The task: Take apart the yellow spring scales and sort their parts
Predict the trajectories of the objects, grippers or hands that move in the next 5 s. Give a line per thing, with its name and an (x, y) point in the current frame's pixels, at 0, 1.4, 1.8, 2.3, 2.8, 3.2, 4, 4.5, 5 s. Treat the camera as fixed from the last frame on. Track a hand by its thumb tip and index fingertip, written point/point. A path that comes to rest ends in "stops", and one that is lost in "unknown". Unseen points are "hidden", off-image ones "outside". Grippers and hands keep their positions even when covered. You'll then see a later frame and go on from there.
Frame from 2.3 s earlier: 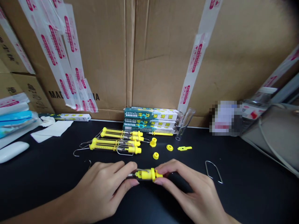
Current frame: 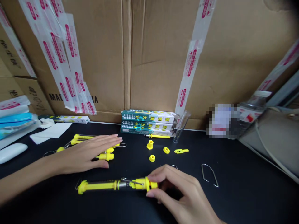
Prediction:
yellow spring scale with clear tube: (115, 185) (113, 193) (113, 194) (112, 195) (126, 183) (117, 187) (112, 187) stops
yellow adjusting nut: (154, 185) (153, 194) (153, 195) (152, 194) (153, 183) (150, 181) (152, 183) (146, 159) (143, 155)
U-shaped wire handle: (131, 181) (129, 189) (129, 190) (129, 191) (134, 188) (138, 186) (134, 184) (135, 182) (136, 182)
yellow flanged end cap: (143, 184) (141, 194) (141, 195) (141, 194) (148, 184) (144, 184) (140, 184) (141, 181) (141, 181)
yellow flanged end cap: (150, 145) (134, 136) stops
yellow adjusting nut: (152, 158) (152, 158) (152, 158) (136, 149) (137, 155) stops
yellow spring scale: (85, 156) (79, 158) stops
left hand: (108, 165)/(121, 142) (134, 135)/(142, 135) (152, 165)/(161, 155) (137, 152)/(142, 148) (153, 189)/(145, 165) (142, 196)/(135, 184) (137, 186)/(131, 185) (135, 182)/(134, 179) (135, 183)/(134, 177)
right hand: (149, 189)/(152, 187) (146, 201)/(149, 197) (146, 204)/(150, 199) (147, 203)/(149, 199) (152, 186)/(154, 186) (154, 184)/(152, 178) (157, 184)/(150, 177) (153, 167)/(143, 154) (152, 169)/(143, 158)

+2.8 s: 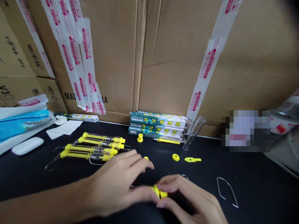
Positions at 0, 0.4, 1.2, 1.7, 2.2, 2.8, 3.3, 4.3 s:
yellow spring scale with clear tube: (132, 188) (124, 192) (118, 191) (117, 189) (117, 189) (118, 187) (120, 187) (129, 183)
yellow adjusting nut: (163, 195) (161, 193) (163, 196) (155, 166) (152, 161) stops
U-shaped wire handle: (141, 195) (146, 193) (141, 191) (142, 187) (143, 188) (142, 186) (143, 189) (142, 185)
yellow flanged end cap: (156, 192) (152, 193) (147, 192) (148, 187) (148, 188) (148, 186) (149, 188) (156, 184)
left hand: (162, 199)/(153, 171) (150, 207)/(141, 191) (145, 195)/(137, 191) (142, 188)/(140, 185) (141, 189)/(140, 183) (144, 185)/(142, 178) (147, 193)/(143, 187) (150, 194)/(147, 179)
right hand: (160, 196)/(163, 197) (163, 195)/(161, 188) (167, 195)/(159, 186) (161, 174)/(151, 159) (160, 176)/(150, 163) (179, 165)/(171, 158) (151, 194)/(147, 185) (151, 192)/(149, 174)

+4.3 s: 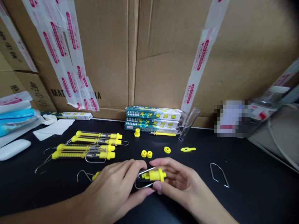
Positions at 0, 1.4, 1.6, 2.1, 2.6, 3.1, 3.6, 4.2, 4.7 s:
yellow spring scale with clear tube: (129, 177) (134, 177) (129, 181) (130, 188) (128, 190) (130, 186) (129, 183) (127, 189) (137, 192)
U-shaped wire handle: (143, 178) (148, 179) (147, 174) (149, 177) (148, 178) (152, 173) (149, 164) (145, 163) (154, 179)
yellow flanged end cap: (156, 175) (159, 187) (160, 181) (164, 190) (164, 192) (165, 187) (160, 172) (157, 167) (151, 172)
left hand: (150, 186)/(147, 171) (150, 186)/(149, 170) (153, 194)/(149, 168) (150, 196)/(151, 183) (143, 195)/(150, 193) (149, 192)/(153, 181) (148, 184)/(154, 169) (139, 185)/(149, 169) (146, 187)/(147, 169)
right hand: (152, 183)/(149, 166) (151, 188)/(149, 183) (156, 176)/(155, 182) (159, 171)/(162, 187) (157, 173)/(160, 188) (165, 163)/(157, 165) (153, 184)/(153, 182) (150, 176)/(149, 186) (151, 179)/(154, 194)

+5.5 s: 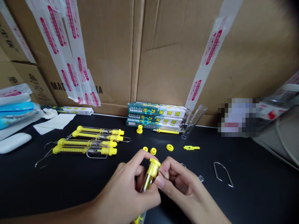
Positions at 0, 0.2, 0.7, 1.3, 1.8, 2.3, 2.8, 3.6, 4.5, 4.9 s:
yellow spring scale with clear tube: (145, 190) (147, 192) (135, 199) (155, 201) (165, 218) (156, 214) (157, 212) (156, 208) (158, 217) outside
U-shaped wire handle: (162, 175) (164, 176) (161, 171) (172, 169) (152, 180) (151, 171) (153, 174) (152, 170) (164, 183) (162, 190)
yellow flanged end cap: (154, 167) (156, 170) (155, 166) (164, 164) (159, 184) (160, 173) (162, 175) (161, 168) (157, 181) (154, 193)
left hand: (157, 187)/(158, 168) (161, 193)/(157, 169) (157, 162)/(161, 165) (160, 167)/(158, 170) (171, 214)/(150, 191) (167, 195)/(152, 184) (177, 205)/(144, 182) (179, 193)/(159, 183) (161, 170)/(169, 199) (172, 179)/(158, 203)
right hand: (154, 175)/(163, 185) (154, 180)/(167, 188) (159, 169)/(157, 186) (170, 169)/(170, 184) (163, 211)/(165, 206) (160, 196)/(143, 185) unknown

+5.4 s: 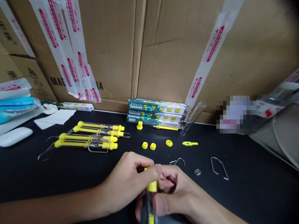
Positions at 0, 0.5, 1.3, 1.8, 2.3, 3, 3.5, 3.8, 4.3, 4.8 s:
yellow spring scale with clear tube: (151, 215) (149, 217) (156, 215) (158, 193) (145, 186) (142, 185) (131, 199) (128, 199) (125, 190) (124, 189)
U-shaped wire handle: (162, 179) (162, 180) (165, 175) (159, 161) (189, 144) (211, 162) (214, 160) stops
yellow flanged end cap: (151, 182) (151, 184) (156, 180) (148, 157) (139, 148) (141, 146) (155, 171) (157, 174) (168, 157) (169, 158)
left hand: (170, 170)/(151, 188) (167, 168)/(153, 192) (174, 165)/(157, 188) (154, 142)/(154, 165) (145, 136)/(147, 153) (158, 153)/(154, 147) (164, 192)/(157, 187) (164, 191)/(160, 190) (161, 169)/(159, 169) (161, 168)/(158, 169)
right hand: (151, 214)/(144, 199) outside/(151, 204) (152, 217)/(146, 197) (160, 158)/(162, 179) (195, 143)/(190, 146) (215, 164)/(214, 167) (158, 174)/(148, 157) (156, 176)/(152, 167) (166, 162)/(165, 153) (165, 163)/(162, 153)

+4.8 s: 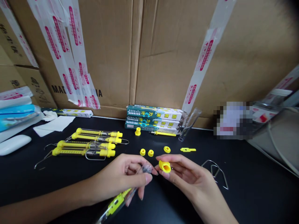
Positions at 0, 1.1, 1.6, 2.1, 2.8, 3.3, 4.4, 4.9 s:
yellow spring scale with clear tube: (121, 199) (121, 198) (129, 181) (133, 151) (159, 152) (182, 153) (197, 166) (188, 168)
yellow flanged end cap: (165, 166) (147, 139) (146, 136) stops
left hand: (157, 177)/(155, 177) (147, 152)/(146, 162) (126, 130)/(123, 137) (129, 136)/(120, 124) outside/(167, 166) outside/(163, 162) (160, 203)/(156, 170) (160, 192)/(153, 183)
right hand: (161, 171)/(159, 161) (147, 141)/(145, 136) (146, 186)/(142, 193) (159, 165)/(156, 185) unknown

